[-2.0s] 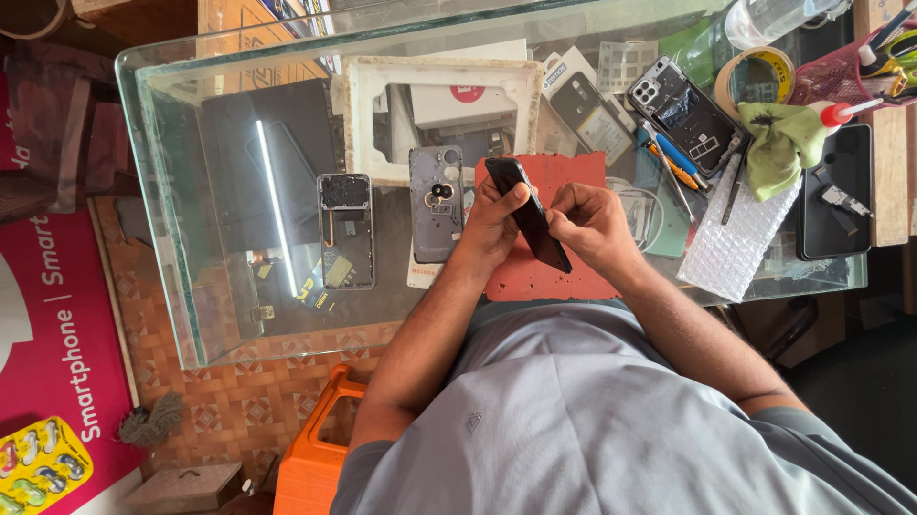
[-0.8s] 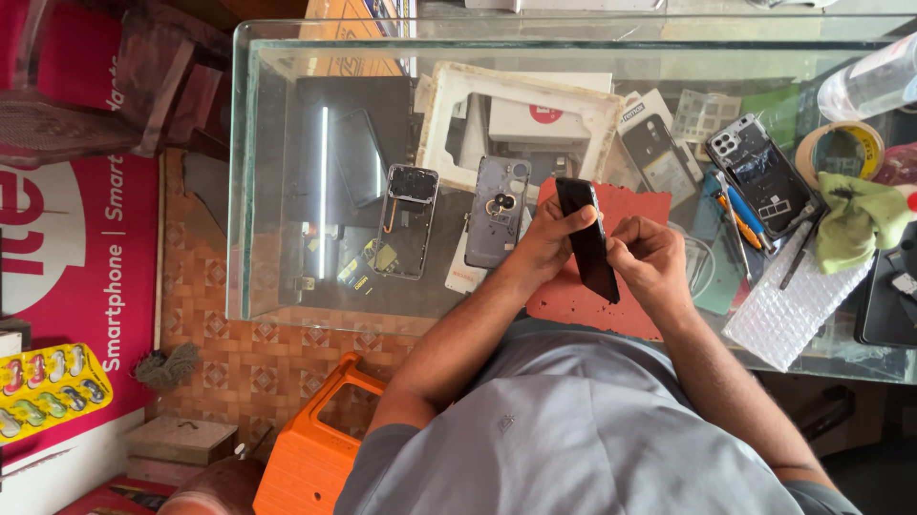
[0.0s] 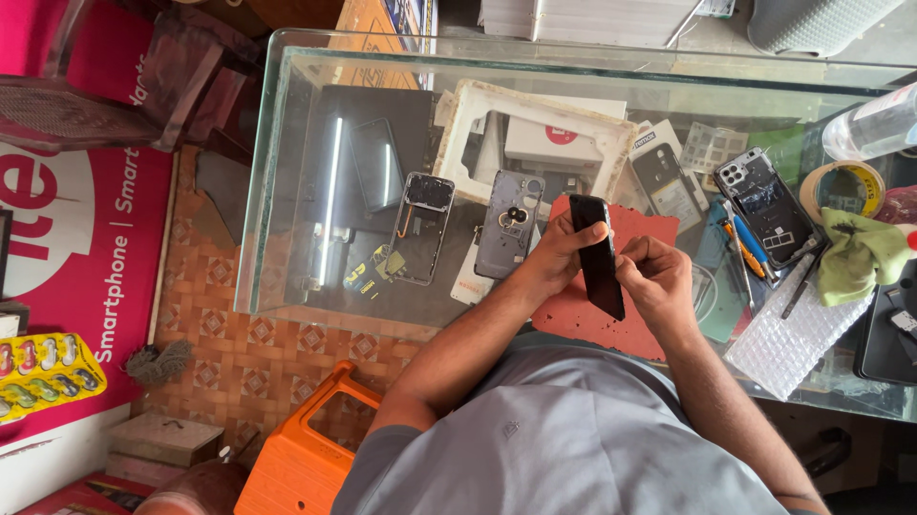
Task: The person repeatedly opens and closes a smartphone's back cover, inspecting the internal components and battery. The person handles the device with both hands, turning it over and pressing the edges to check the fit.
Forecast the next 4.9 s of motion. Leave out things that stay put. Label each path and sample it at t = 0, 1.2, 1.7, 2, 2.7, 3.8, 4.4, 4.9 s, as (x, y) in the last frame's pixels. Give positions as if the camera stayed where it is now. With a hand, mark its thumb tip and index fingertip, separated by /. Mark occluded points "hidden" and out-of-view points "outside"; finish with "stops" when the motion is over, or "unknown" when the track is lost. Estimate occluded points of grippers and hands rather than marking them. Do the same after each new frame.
black smartphone with exposed battery: (598, 257) (614, 258) (623, 257) (623, 257) (621, 258) (621, 255) (627, 263) (629, 266)
left hand: (603, 227)/(600, 225) (614, 231)/(611, 225) (623, 231)/(618, 227) (623, 229)/(617, 227) (624, 230)/(619, 227) (606, 206)/(665, 214) (615, 214)/(661, 243) (627, 236)/(655, 238)
right hand: (618, 259)/(625, 271) (635, 263)/(638, 271) (643, 264)/(648, 271) (644, 265)/(649, 271) (644, 262)/(648, 272) (653, 244)/(686, 224) (655, 248)/(668, 215) (658, 251)/(675, 214)

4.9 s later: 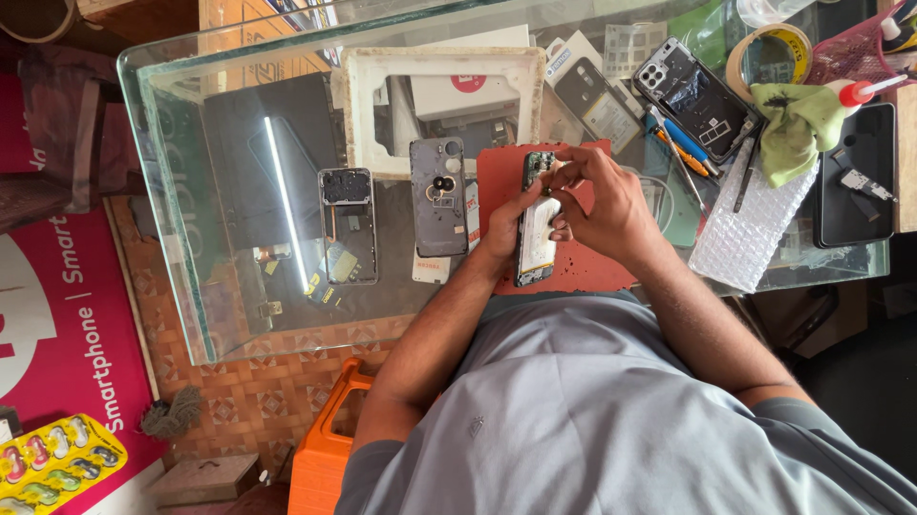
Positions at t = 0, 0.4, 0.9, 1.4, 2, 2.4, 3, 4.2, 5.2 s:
black smartphone with exposed battery: (539, 217) (546, 211) (552, 199) (558, 202) (562, 204) (551, 192) (532, 195) (531, 202) (534, 202)
left hand: (530, 186)/(562, 178) (519, 169)/(575, 171) (544, 180)/(550, 160) (554, 190)/(556, 165) (558, 192)/(558, 161) (494, 163)/(545, 152) (489, 175)/(510, 146) (521, 170)/(519, 162) (527, 166)/(524, 165)
right hand: (561, 195)/(564, 154) (599, 191)/(588, 157) (586, 169)/(594, 140) (581, 181)/(570, 165) (573, 179)/(571, 172) (600, 173)/(606, 125) (555, 225)/(546, 199) (554, 202)/(560, 210) (555, 205)/(560, 211)

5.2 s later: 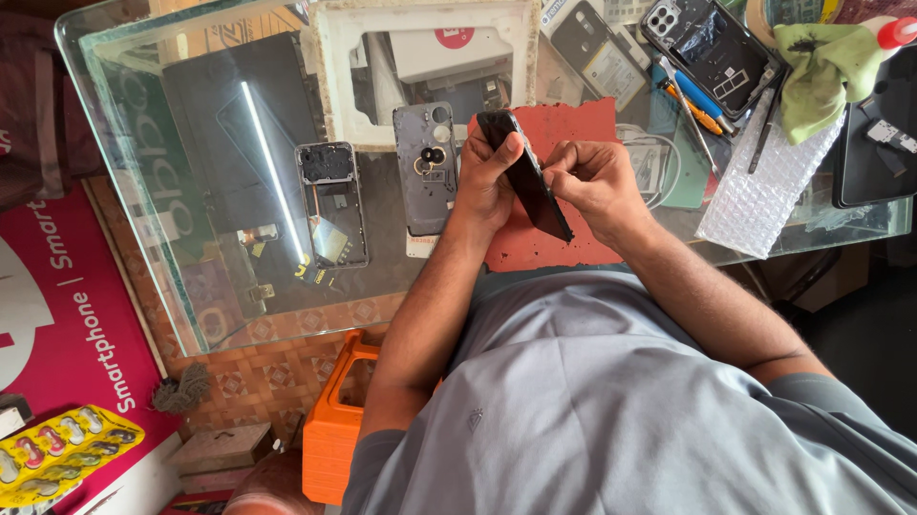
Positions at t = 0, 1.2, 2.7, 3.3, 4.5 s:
right hand: (549, 178)/(554, 184) (548, 180)/(554, 187) (541, 181)/(524, 144) stops

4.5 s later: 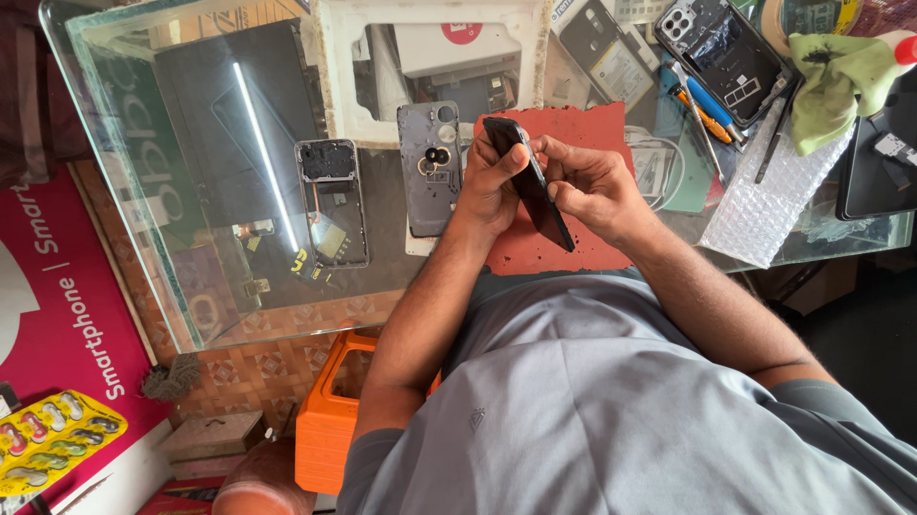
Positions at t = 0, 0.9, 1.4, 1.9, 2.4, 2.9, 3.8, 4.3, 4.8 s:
black smartphone with exposed battery: (529, 185) (528, 183) (528, 183) (528, 169) (531, 173) (530, 167) (527, 141) (517, 130) (514, 133)
red rubber work mat: (556, 190) (556, 190) (556, 190) (556, 190) (556, 190) (556, 190) (543, 163) (546, 138) (539, 133)
left hand: (521, 150)/(519, 142) (518, 148)/(517, 141) (518, 149)/(518, 143) (502, 139)/(520, 106) (491, 121)/(520, 95) (480, 159)/(486, 155) (531, 218)/(511, 164) (525, 204)/(499, 173) (532, 209)/(496, 161)
right hand: (550, 187)/(531, 149) (551, 186)/(529, 144) (551, 186)/(531, 141) (555, 179)/(539, 130) (553, 200)/(551, 161) (559, 191)/(565, 169) (569, 245)/(573, 156) (550, 230)/(547, 158) (690, 119)/(692, 117)

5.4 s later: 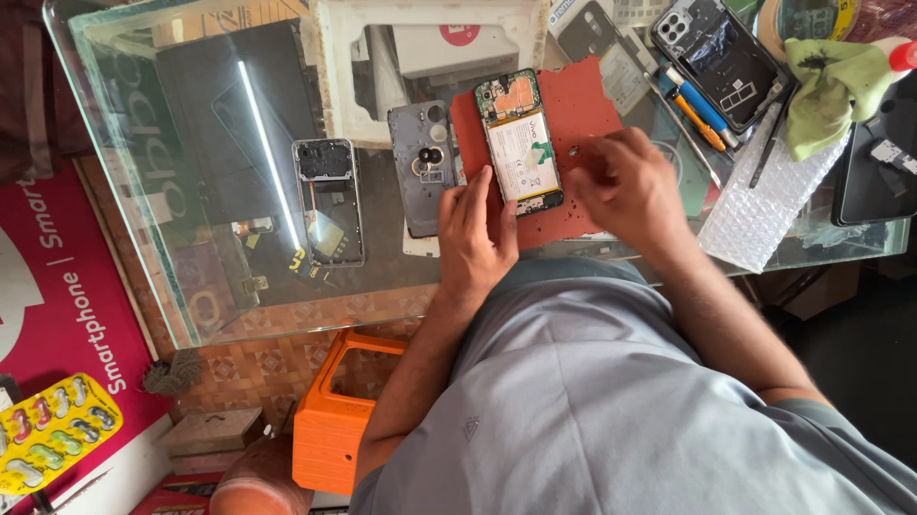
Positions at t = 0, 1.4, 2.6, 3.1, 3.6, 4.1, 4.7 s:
black smartphone with exposed battery: (519, 143) (541, 188) (566, 208) (574, 213) (560, 210) (556, 210) (570, 205)
left hand: (513, 203)/(486, 168) (544, 203)/(537, 172) (543, 232)/(542, 183) (553, 234)/(556, 187) (543, 219)/(541, 165) (528, 207)/(541, 167) (560, 220)/(554, 171)
right hand: (579, 172)/(591, 142) (562, 186)/(562, 176) (570, 226)/(567, 179) (572, 226)/(575, 192) (571, 224)/(568, 174) (593, 210)/(574, 168) (594, 191)/(583, 164)

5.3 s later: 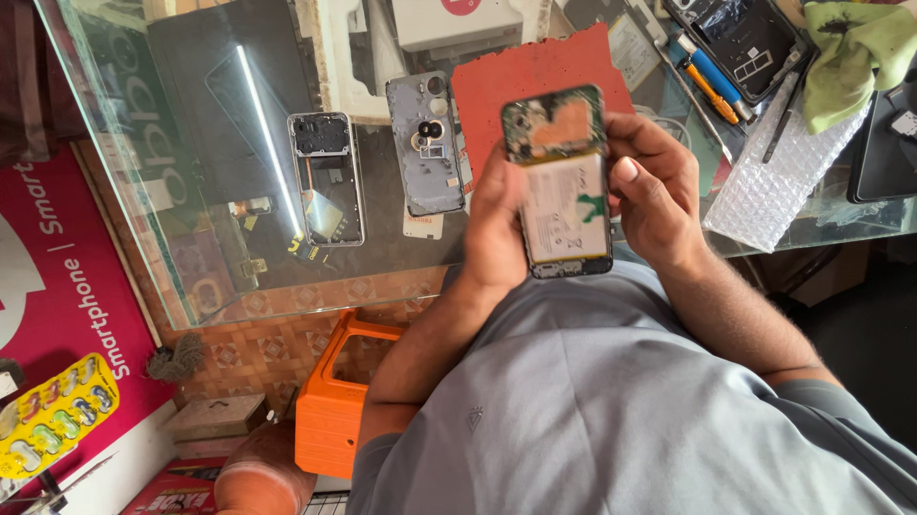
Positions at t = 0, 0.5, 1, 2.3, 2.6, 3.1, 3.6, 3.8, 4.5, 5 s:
black smartphone with exposed battery: (560, 182) (532, 196) (534, 198) (535, 192) (537, 193) (543, 205) (543, 203) (543, 202) (546, 209) (547, 211)
left hand: (504, 172)/(542, 135) (518, 179)/(514, 143) (524, 164)/(523, 163) (527, 156)/(525, 160) (530, 156)/(528, 161) (532, 175)/(535, 175) (536, 176)/(534, 172) (538, 174)/(536, 171) (543, 183)/(536, 174) (544, 182)/(545, 180)
right hand: (621, 158)/(596, 130) (575, 205)/(572, 205) (570, 198)/(574, 207) (565, 195)/(577, 203) (571, 193)/(583, 205) (577, 206)/(592, 224) (577, 204)/(593, 224) (576, 202)/(595, 223) (578, 216)/(565, 158) (578, 219)/(555, 171)

